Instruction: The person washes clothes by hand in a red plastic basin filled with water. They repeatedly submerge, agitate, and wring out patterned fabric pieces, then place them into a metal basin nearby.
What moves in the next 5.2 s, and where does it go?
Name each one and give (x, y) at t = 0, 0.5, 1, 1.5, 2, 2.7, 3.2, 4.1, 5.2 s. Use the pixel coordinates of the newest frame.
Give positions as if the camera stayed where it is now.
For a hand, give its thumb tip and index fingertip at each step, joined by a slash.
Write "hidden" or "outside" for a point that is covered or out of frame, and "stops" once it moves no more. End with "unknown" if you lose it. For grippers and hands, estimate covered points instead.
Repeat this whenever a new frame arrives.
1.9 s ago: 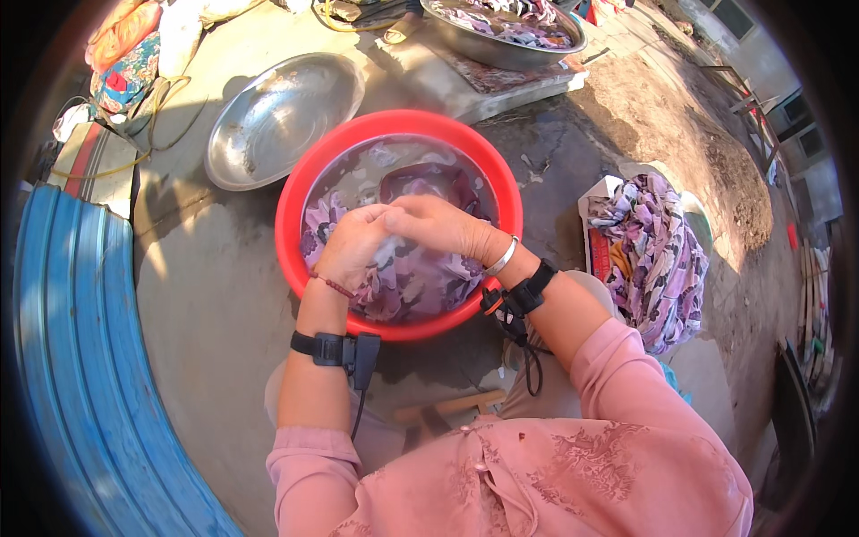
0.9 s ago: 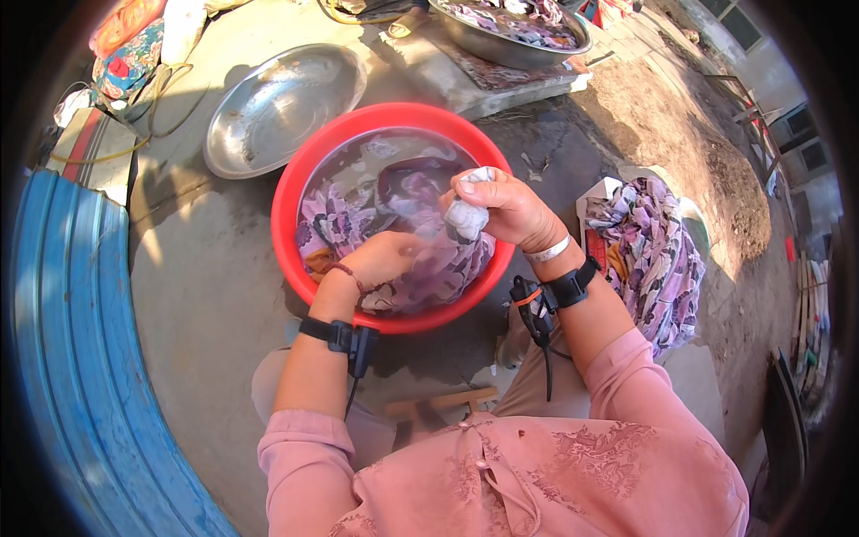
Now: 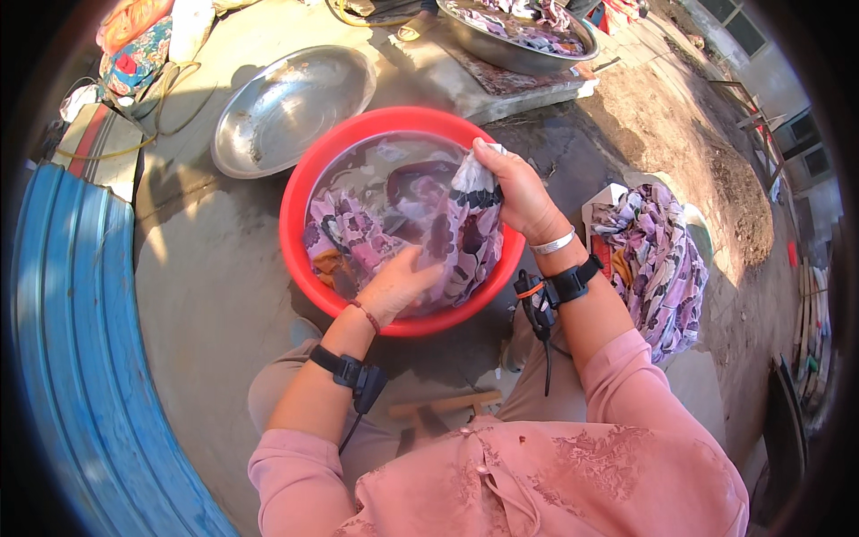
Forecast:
wet purple floral garment: (440, 242) (415, 235) (408, 250) (413, 262) (418, 262) (423, 240) (420, 239) (413, 266) (415, 255)
left hand: (439, 264)/(435, 255) (348, 191)/(365, 189) (356, 182)/(383, 177) (360, 179)/(394, 171) (382, 184)/(412, 174) (394, 192)/(409, 171) (374, 185)/(393, 169) (380, 183)/(407, 175) (373, 176)/(396, 169)
right hand: (479, 139)/(466, 156) (455, 145)/(433, 161) (404, 189)/(395, 183) (383, 208)/(375, 181) (396, 192)/(388, 162) (437, 148)/(421, 160) (426, 159)/(410, 154) (386, 204)/(375, 178) (397, 215)/(397, 213)

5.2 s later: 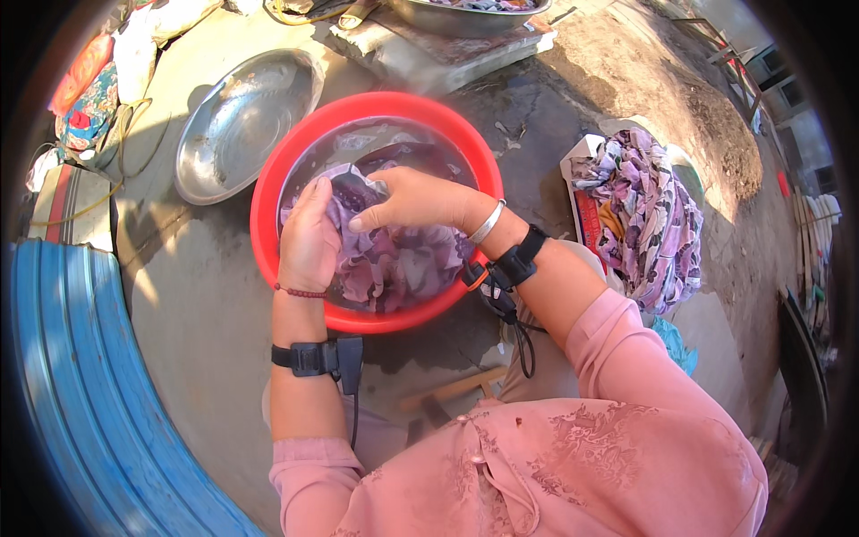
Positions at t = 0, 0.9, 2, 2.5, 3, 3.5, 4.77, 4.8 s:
wet purple floral garment: (383, 251) (405, 230) (400, 231) (386, 233) (379, 235) (380, 239) (386, 245) (384, 245)
left hand: (322, 179)/(346, 166) (368, 225)/(372, 210) (346, 268)/(345, 255) (287, 203)/(294, 205) (298, 202)/(309, 183) (295, 194)/(307, 186) (349, 194)/(374, 171) (344, 195)/(369, 173)
right hand: (354, 214)/(357, 210) (416, 152)/(394, 150) (417, 124)/(402, 130) (413, 143)/(403, 141) (406, 148)/(402, 147) (389, 168)/(398, 170) (375, 155)/(386, 161) (367, 162)/(379, 167)

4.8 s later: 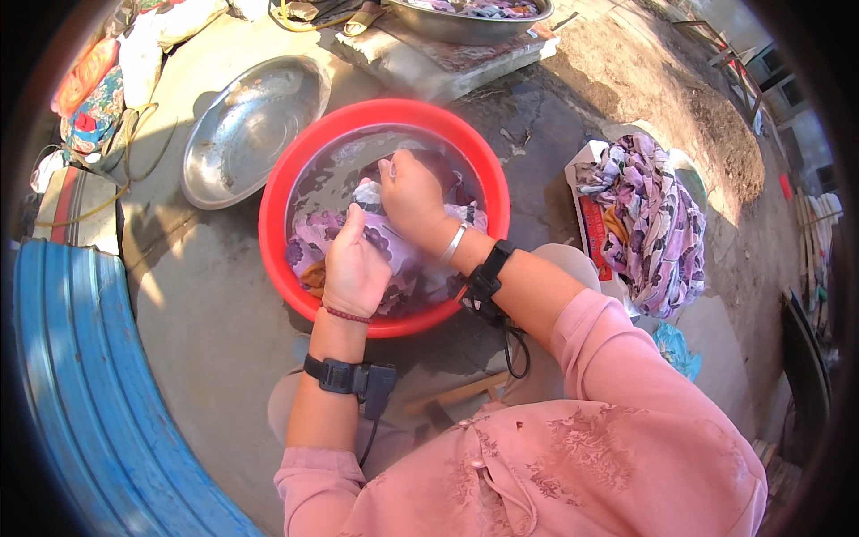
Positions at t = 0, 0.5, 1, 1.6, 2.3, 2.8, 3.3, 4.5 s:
wet purple floral garment: (393, 251) (389, 263) (390, 233) (383, 262) (385, 234) (385, 256) (405, 252) (392, 223)
left hand: (354, 201)/(378, 180) (343, 202)/(368, 182) (312, 199)/(344, 182) (332, 202)/(361, 189) (293, 199)/(321, 184) (358, 202)/(368, 197) (384, 256)/(390, 241) (311, 191)/(337, 181)
right hand: (376, 169)/(387, 174) (361, 190)/(373, 190) (398, 137)/(392, 151) (357, 190)/(368, 191) (391, 142)/(391, 159) (374, 236)/(376, 220) (393, 195)/(385, 213) (434, 116)/(408, 121)

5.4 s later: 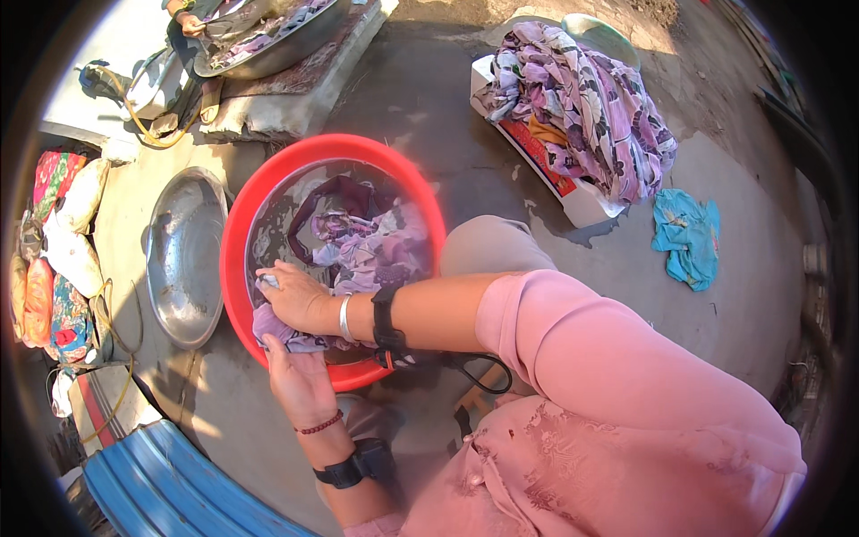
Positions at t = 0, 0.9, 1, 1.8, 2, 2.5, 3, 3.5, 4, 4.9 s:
wet purple floral garment: (356, 262) (350, 288) (349, 289) (328, 329) (329, 329) (336, 334) (332, 327) (323, 317) (323, 309) (339, 319)
left hand: (254, 335)/(271, 304) (224, 385)/(236, 362) (220, 389)/(232, 365) (224, 366)/(234, 356) (251, 340)/(247, 326) (301, 321)/(292, 309) (282, 325)/(268, 314) (264, 323)/(276, 326) (270, 308)/(284, 301) (287, 299)/(301, 284)
right hand: (259, 305)/(254, 291) (254, 334)/(272, 333) (255, 329)/(275, 330) (343, 268)/(339, 257) (314, 283)/(313, 280) (298, 303)/(296, 304) (309, 299)/(313, 295) (281, 261)/(283, 269) (285, 348)/(295, 332) (280, 300)/(294, 287)

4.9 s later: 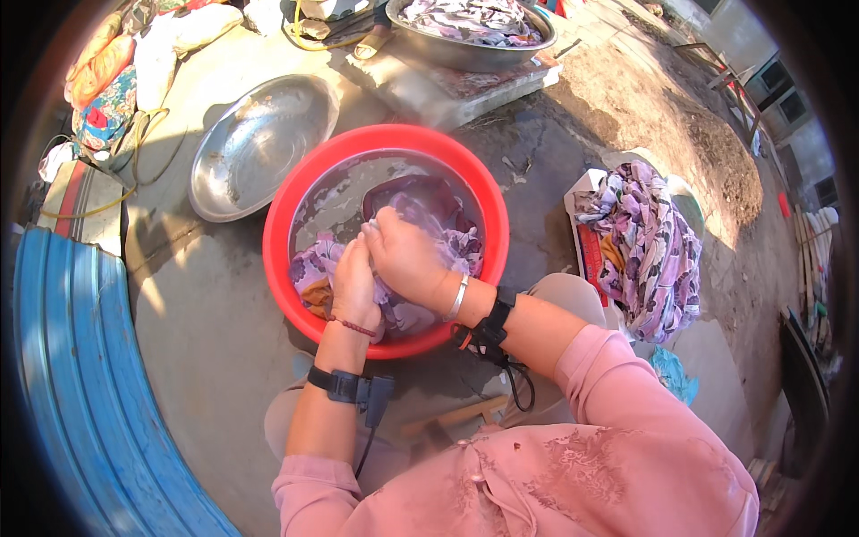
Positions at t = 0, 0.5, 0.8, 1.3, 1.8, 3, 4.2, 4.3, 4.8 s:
wet purple floral garment: (396, 282) (397, 281) (401, 276) (384, 279) (405, 247) (402, 263) (394, 276) (395, 276) (396, 284)
left hand: (363, 235)/(379, 233) (358, 230)/(379, 226) (374, 233)/(392, 233) (344, 235)/(355, 237) (352, 226)/(372, 231) (351, 224)/(364, 226) (343, 221)/(359, 226) (342, 220)/(358, 225) (355, 227)/(374, 223)
right hand: (367, 229)/(381, 229) (382, 195)/(389, 199) (390, 187)/(384, 200) (380, 215)/(387, 206) (353, 263)/(365, 265) (347, 269)/(366, 269) (391, 181)/(383, 205) (392, 180)/(384, 204) (379, 208)/(394, 211)

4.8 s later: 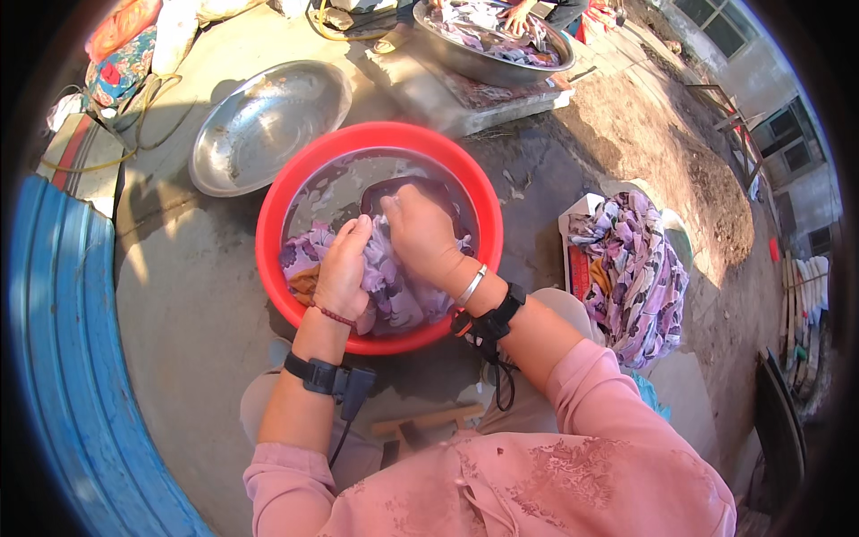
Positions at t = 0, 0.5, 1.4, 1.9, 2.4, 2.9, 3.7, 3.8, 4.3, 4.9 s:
left hand: (359, 217)/(378, 216) (351, 211)/(377, 212) (324, 210)/(352, 214) (322, 201)/(360, 199) (350, 223)/(368, 225) (383, 270)/(383, 262) (368, 281)/(363, 279) (393, 300)/(387, 293) (350, 251)/(348, 250) (356, 272)/(353, 253)
right hand: (386, 201)/(400, 207) (382, 213)/(392, 215) (425, 189)/(439, 190) (359, 244)/(349, 225) (387, 240)/(382, 245) (408, 269)/(430, 271) (423, 377)/(423, 366) (422, 386)/(421, 374) (433, 359)/(425, 353) (409, 233)/(396, 225)

